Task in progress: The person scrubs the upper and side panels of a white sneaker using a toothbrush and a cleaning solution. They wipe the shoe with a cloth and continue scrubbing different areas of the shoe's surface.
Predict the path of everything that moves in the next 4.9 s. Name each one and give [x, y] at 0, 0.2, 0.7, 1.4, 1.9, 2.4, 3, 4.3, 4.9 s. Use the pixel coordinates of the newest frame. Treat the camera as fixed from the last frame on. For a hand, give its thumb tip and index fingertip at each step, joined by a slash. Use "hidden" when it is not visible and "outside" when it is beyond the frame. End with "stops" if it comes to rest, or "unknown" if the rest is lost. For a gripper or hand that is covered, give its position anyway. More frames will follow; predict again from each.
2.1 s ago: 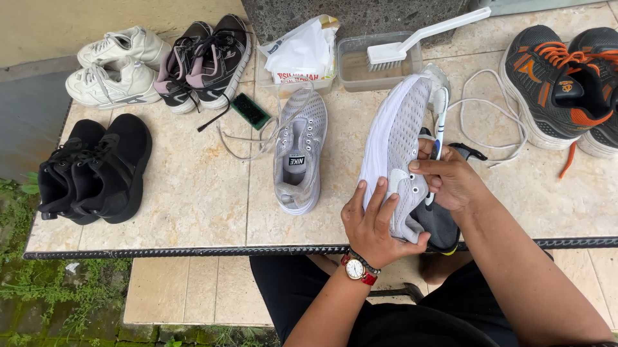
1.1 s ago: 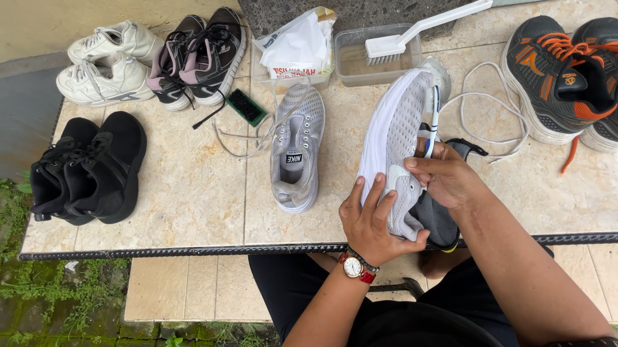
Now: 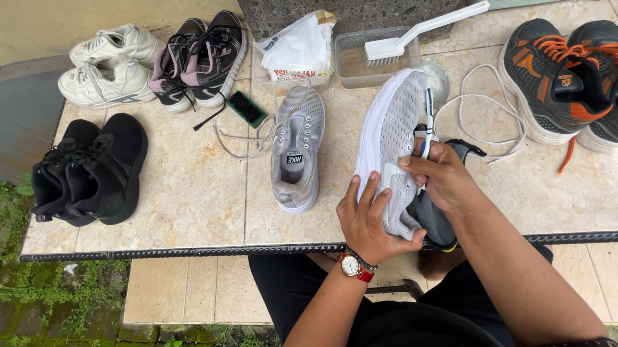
white mesh Nike sneaker: [391, 149] [390, 150] [395, 148] [399, 149] [398, 150] [401, 153] [386, 155] [384, 160] [392, 155]
white and blue toothbrush: [428, 131] [425, 132] [431, 136] [432, 143] [436, 145] [439, 144] [429, 155] [438, 165] [427, 150]
left hand: [429, 230]/[391, 190] [429, 231]/[390, 189] [409, 188]/[374, 149] [413, 193]/[390, 168] [408, 191]/[389, 160] [409, 193]/[388, 158] [386, 198]/[358, 158] [364, 170]/[357, 143] [410, 211]/[384, 159]
right hand: [400, 163]/[404, 158] [399, 163]/[403, 157] [398, 165]/[405, 159] [398, 170]/[405, 165] [415, 173]/[412, 166] [419, 172]/[414, 162] [395, 177]/[412, 163] [440, 180]/[431, 164] [430, 163]/[417, 146]

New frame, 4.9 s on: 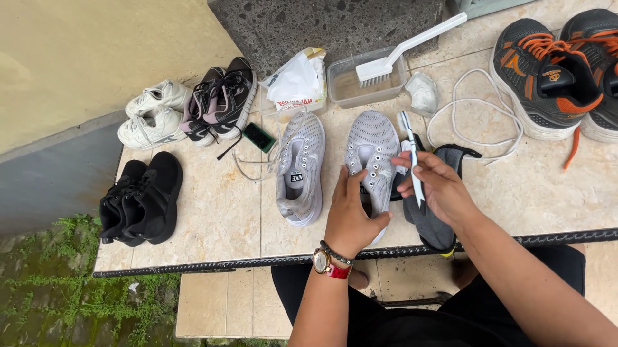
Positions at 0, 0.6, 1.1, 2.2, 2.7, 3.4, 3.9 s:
white mesh Nike sneaker: [371, 166] [369, 173] [365, 175] [358, 170] [357, 161] [356, 165] [352, 168]
white and blue toothbrush: [412, 157] [405, 185] [422, 191] [379, 212] [449, 111] [431, 113] [444, 133]
left hand: [391, 215]/[365, 170] [346, 188]/[351, 161] [358, 223]/[346, 215] [319, 198]/[327, 209] [350, 192]/[350, 207] [350, 207]/[357, 212] [339, 209]/[350, 210]
right hand: [416, 169]/[403, 154] [414, 198]/[404, 176] [431, 208]/[424, 186] [394, 223]/[381, 209] [456, 119]/[452, 105] [439, 122]/[433, 113] [451, 136]/[442, 125]

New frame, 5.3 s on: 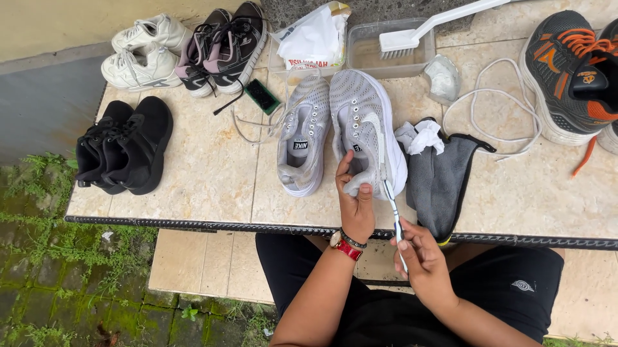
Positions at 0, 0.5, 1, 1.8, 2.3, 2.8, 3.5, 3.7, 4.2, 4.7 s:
white mesh Nike sneaker: [367, 133] [369, 133] [369, 134] [377, 131] stops
white and blue toothbrush: [396, 222] [398, 214] [398, 202] [406, 187] [407, 199] [405, 211] [411, 186] [402, 215] [404, 200] [407, 193]
left hand: [364, 186]/[358, 178] [366, 185]/[361, 174] [371, 182]/[359, 158] [376, 165]/[382, 173] [379, 164]/[387, 158] [383, 161]/[384, 172] [382, 157]/[382, 173] [376, 160]/[378, 176] [376, 165]/[379, 177] [373, 164]/[375, 179]
right hand: [401, 245]/[400, 219] [403, 239]/[400, 212] [408, 226]/[401, 201] [412, 212]/[408, 185] [410, 224]/[408, 197] [407, 240]/[406, 215] [417, 211]/[413, 189] [406, 241]/[402, 215] [403, 229]/[407, 205] [407, 216]/[409, 188]

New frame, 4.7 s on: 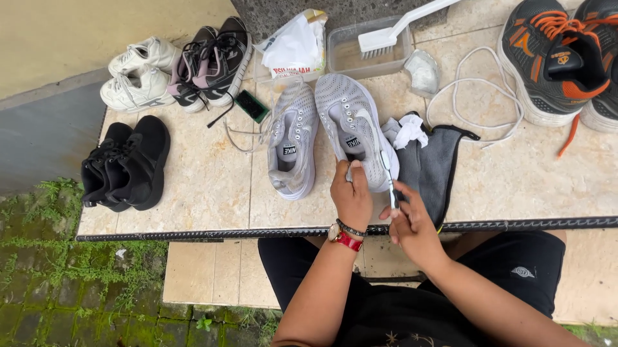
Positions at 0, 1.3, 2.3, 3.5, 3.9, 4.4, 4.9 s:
white and blue toothbrush: [391, 189] [395, 173] [400, 193] [392, 178] [391, 179] [394, 196] [396, 197]
left hand: [354, 164]/[358, 178] [380, 178]/[364, 149] [378, 169]/[370, 156] [368, 175]/[361, 143] [368, 177]/[361, 144] [369, 177]/[359, 149] [372, 179]/[356, 150]
right hand: [393, 211]/[393, 184] [406, 191]/[398, 167] [407, 213]/[405, 186] [399, 199]/[397, 175] [396, 202]/[395, 174] [402, 218]/[398, 191] [408, 217]/[400, 192]

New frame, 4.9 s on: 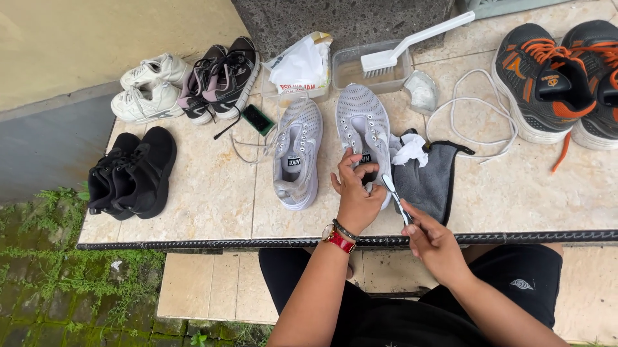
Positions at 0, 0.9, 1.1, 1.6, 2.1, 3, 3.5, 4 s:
white and blue toothbrush: [400, 207] [411, 209] [399, 203] [395, 192] [390, 185] [393, 167] stops
left hand: [377, 189]/[361, 161] [374, 188]/[366, 159] [376, 190]/[367, 165] [379, 191]/[364, 165] [380, 190]/[363, 163] [379, 166]/[367, 142] [380, 162]/[371, 140] [381, 163]/[374, 139]
right hand: [412, 227]/[404, 203] [418, 228]/[415, 202] [406, 225]/[403, 198] [403, 213]/[399, 186] [399, 205]/[393, 181] [404, 186]/[396, 164] [402, 183]/[395, 161] [399, 184]/[395, 160]

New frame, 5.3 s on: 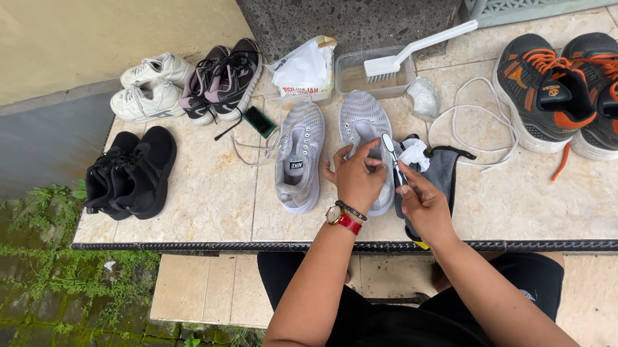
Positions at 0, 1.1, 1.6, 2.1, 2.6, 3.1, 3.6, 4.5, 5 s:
white and blue toothbrush: [397, 167] [396, 187] [406, 186] [430, 126] [415, 138] [458, 122] [388, 127] [396, 136] [433, 141]
crumpled white wipe: [413, 153] [413, 153] [413, 153] [410, 151] [398, 149] [419, 151] [376, 154] [386, 168] [408, 180]
left hand: [381, 169]/[379, 142] [380, 168]/[378, 142] [379, 168]/[376, 143] [380, 169]/[377, 144] [379, 171]/[375, 146] [383, 176]/[371, 149] [377, 172]/[366, 149] [379, 171]/[371, 147] [384, 201]/[370, 183]
right hand: [406, 187]/[402, 164] [405, 210]/[401, 186] [412, 205]/[407, 178] [412, 147]/[414, 144] [402, 158]/[406, 153] [435, 148]/[439, 143] [374, 148]/[375, 145] [382, 149]/[382, 152] [409, 167]/[413, 163]

